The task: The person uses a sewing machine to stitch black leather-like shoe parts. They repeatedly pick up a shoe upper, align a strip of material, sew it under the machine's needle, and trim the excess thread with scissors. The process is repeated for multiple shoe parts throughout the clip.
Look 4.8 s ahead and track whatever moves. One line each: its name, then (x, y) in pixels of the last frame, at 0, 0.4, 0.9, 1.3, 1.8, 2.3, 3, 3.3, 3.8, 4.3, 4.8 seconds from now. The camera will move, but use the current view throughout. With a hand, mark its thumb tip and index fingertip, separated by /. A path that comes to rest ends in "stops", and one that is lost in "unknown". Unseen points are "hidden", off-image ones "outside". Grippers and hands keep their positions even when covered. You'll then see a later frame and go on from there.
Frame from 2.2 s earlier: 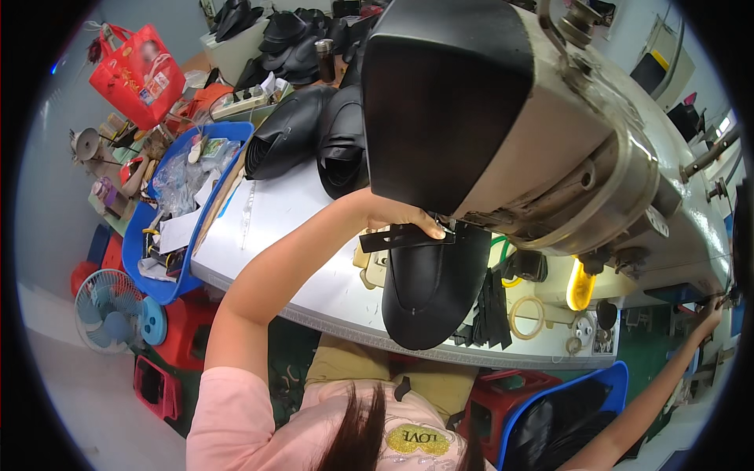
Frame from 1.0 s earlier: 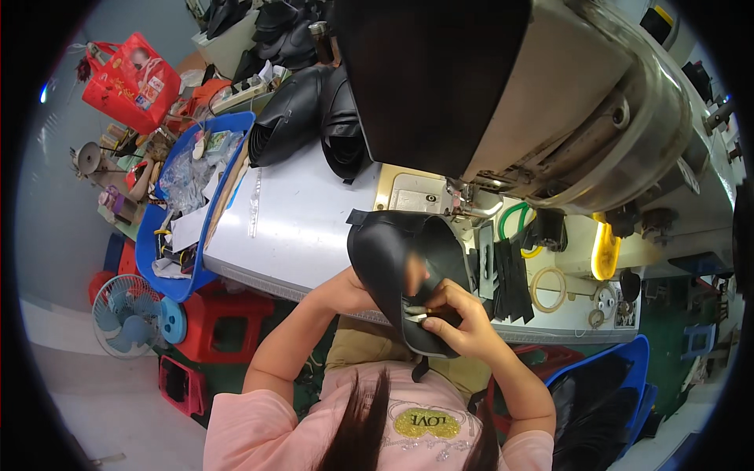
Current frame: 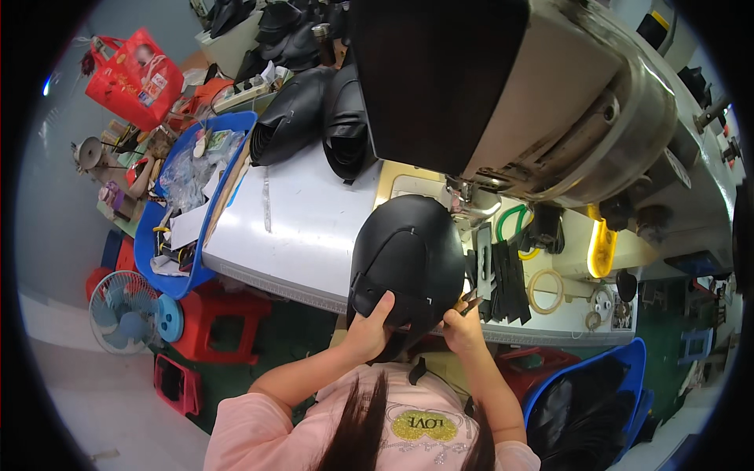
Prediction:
black leather shoe upper: (408, 268) (414, 269) (425, 291) (427, 291) (425, 289) (432, 294) (420, 293) (428, 282) (427, 279) (455, 244) (460, 247)
small metal thread snips: (468, 305) (483, 291) (488, 299) (489, 299) (487, 296) (501, 292) (499, 285) (487, 282) (483, 269) (503, 241) (506, 236)
left hand: (388, 293)/(396, 277) (396, 295)/(413, 293) (414, 331)/(428, 321) (411, 326)/(426, 316) (412, 328)/(429, 320) (377, 293)/(392, 280) (368, 281)/(384, 268) (401, 326)/(417, 303) (411, 310)/(424, 303) (433, 235)/(449, 226) (437, 225)/(448, 211)
right hand: (450, 311)/(443, 284) (438, 309)/(441, 281) (444, 316)/(448, 287) (449, 309)/(449, 290) (444, 318)/(448, 288) (463, 318)/(462, 282) (458, 314)/(461, 272) (445, 306)/(447, 269) (438, 302)/(438, 263) (469, 248)/(471, 240) (475, 237)/(478, 215)

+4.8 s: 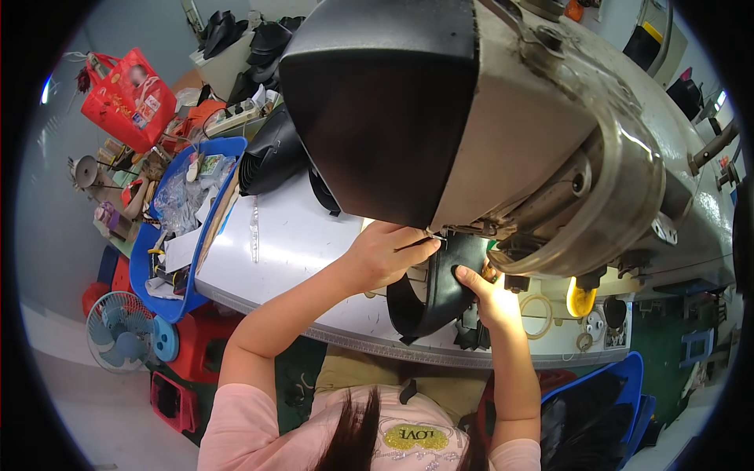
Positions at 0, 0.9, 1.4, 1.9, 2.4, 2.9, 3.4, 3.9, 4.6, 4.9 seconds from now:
black leather shoe upper: (443, 280) (447, 273) (453, 270) (452, 274) (454, 271) (450, 275) (455, 271) (449, 273) (421, 285) (354, 307)
small metal thread snips: (490, 268) (494, 262) hidden hidden hidden hidden hidden hidden (532, 313) (413, 298)
left hand: (420, 259)/(431, 245) (423, 236)/(429, 232) (421, 234)/(428, 227) (423, 235)/(430, 229) (421, 234)/(430, 232) (428, 248)/(432, 242) (431, 249)/(437, 241) (427, 247)/(432, 242) (391, 256)/(401, 247) (357, 281)/(359, 272)
right hand: (458, 272)/(462, 247) (468, 263)/(469, 262) (733, 293)/(736, 287) (709, 293)/(711, 288) (625, 325)/(627, 308) (657, 318)/(662, 307) (679, 291)/(680, 284) (690, 299)/(689, 293) (524, 310)/(527, 296) (414, 303)/(425, 292)

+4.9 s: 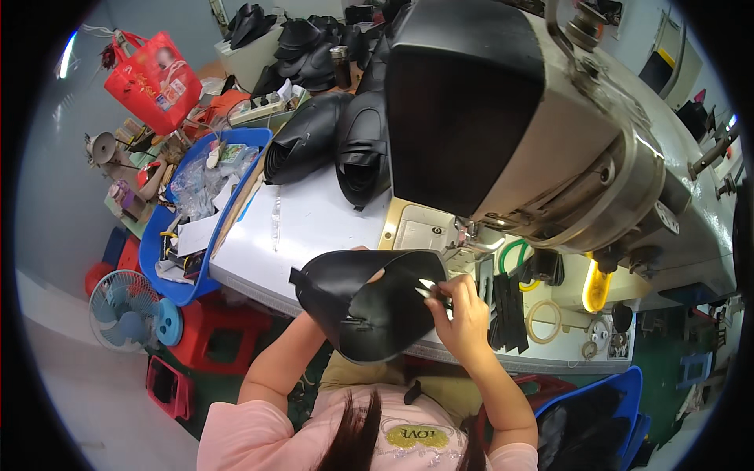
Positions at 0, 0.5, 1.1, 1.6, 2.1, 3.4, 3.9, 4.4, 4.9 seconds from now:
black leather shoe upper: (371, 301) (266, 293) (330, 131) (338, 124) (364, 151) stops
black leather shoe upper: hidden hidden hidden hidden (312, 126) (274, 132) (250, 185) (248, 239) (425, 297)
stack of nested black shoe uppers: (304, 139) (304, 139) (304, 139) (304, 139) (310, 133) (271, 139) (259, 177) (259, 184) (259, 184)
black slotted leather strap: hidden hidden hidden hidden hidden hidden hidden (504, 296) (427, 354)
small metal thread snips: (434, 293) (453, 291) (438, 338) (443, 333) (443, 333) (442, 334) (496, 342) (527, 288) (429, 392)
left hand: (382, 273)/(384, 265) (354, 245)/(355, 237) (356, 217)/(346, 190) (374, 201)/(362, 174) (311, 167)/(300, 152) (273, 184)/(263, 169) (209, 200)/(219, 215) (209, 259)/(221, 243) (403, 299)/(414, 303)
right hand: (434, 298)/(446, 287) (437, 283)/(453, 283) (432, 338)/(446, 333) (434, 334)/(448, 328) (434, 334)/(448, 328) (433, 334)/(446, 328) (491, 334)/(494, 333) (506, 293)/(516, 294) (438, 369)/(438, 355)

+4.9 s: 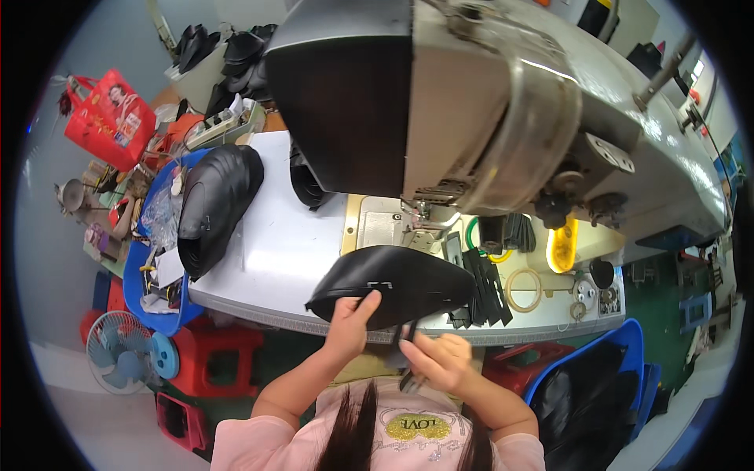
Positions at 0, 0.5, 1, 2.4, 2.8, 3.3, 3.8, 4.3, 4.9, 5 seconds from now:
black leather shoe upper: (391, 285) (395, 285) (390, 287) (386, 285) (369, 275) (417, 274) (405, 266) (408, 257) hidden hidden
black slotted leather strap: (403, 341) (390, 329) (395, 329) (371, 328) (367, 297) (367, 262) hidden hidden hidden hidden
small metal thread snips: (412, 379) (408, 383) (413, 384) (444, 270) (436, 270) (479, 249) (479, 245) (478, 238) hidden hidden
left hand: (371, 290)/(383, 292) (387, 294)/(394, 295) (391, 299)/(398, 302) (397, 304)/(395, 300) (382, 300)/(380, 280) (417, 238)/(414, 218) unknown
right hand: (418, 354)/(413, 340) (405, 364)/(395, 349) (410, 363)/(401, 348) (407, 295)/(409, 274) (396, 293)/(395, 269) (453, 244)/(464, 261) (449, 240)/(465, 250) (453, 234)/(456, 246) unknown

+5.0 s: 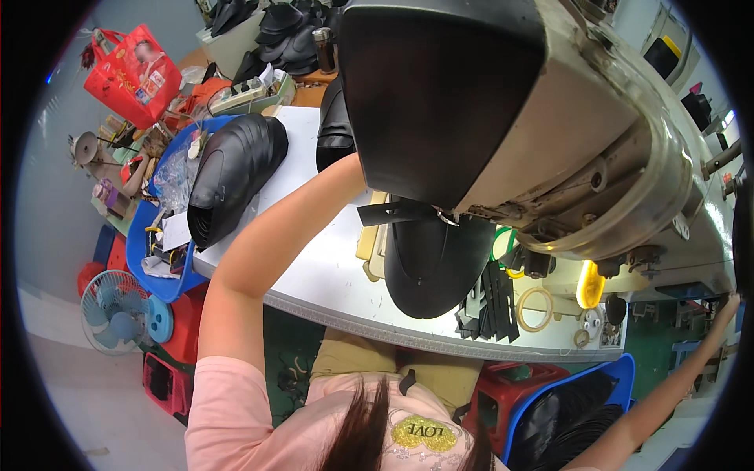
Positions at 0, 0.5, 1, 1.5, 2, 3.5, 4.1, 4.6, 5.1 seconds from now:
black leather shoe upper: hidden hidden hidden (436, 273) (436, 271) (422, 278) (387, 282) (393, 281) (398, 283)
black slotted leather strap: hidden hidden hidden (403, 230) (402, 228) (386, 324) (381, 316) stops
small metal thread snips: hidden hidden hidden hidden hidden (495, 329) (437, 335) (449, 329) (451, 313)
right hand: (723, 295)/(721, 293) (712, 308)/(712, 303) (611, 324)/(610, 311) (721, 298)/(720, 297) (729, 297)/(727, 300) (470, 320)/(477, 307) (435, 332)/(433, 336) (422, 323)/(428, 335) (418, 322)/(436, 295)

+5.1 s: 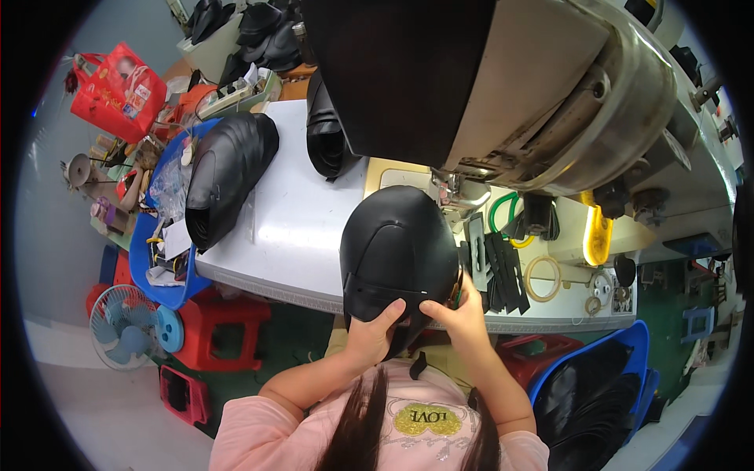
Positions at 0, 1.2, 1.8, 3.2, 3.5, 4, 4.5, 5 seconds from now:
black leather shoe upper: (399, 261) (422, 277) (427, 279) (450, 242) (453, 242) (453, 232) stops
black slotted leather strap: (386, 296) (415, 304) (418, 306) hidden hidden hidden hidden hidden
small metal thread snips: (457, 286) (478, 282) (480, 279) (502, 220) (505, 219) hidden hidden hidden
left hand: (402, 300)/(395, 273) (397, 327)/(413, 314) (407, 319)/(421, 306) (425, 204)/(440, 197) (426, 205)/(439, 200) (424, 194)/(432, 192) stops
right hand: (424, 299)/(440, 270) (433, 303)/(436, 271) (440, 299)/(439, 271) (480, 223)/(491, 225) (481, 219)/(495, 229) (515, 229)/(515, 230) unknown

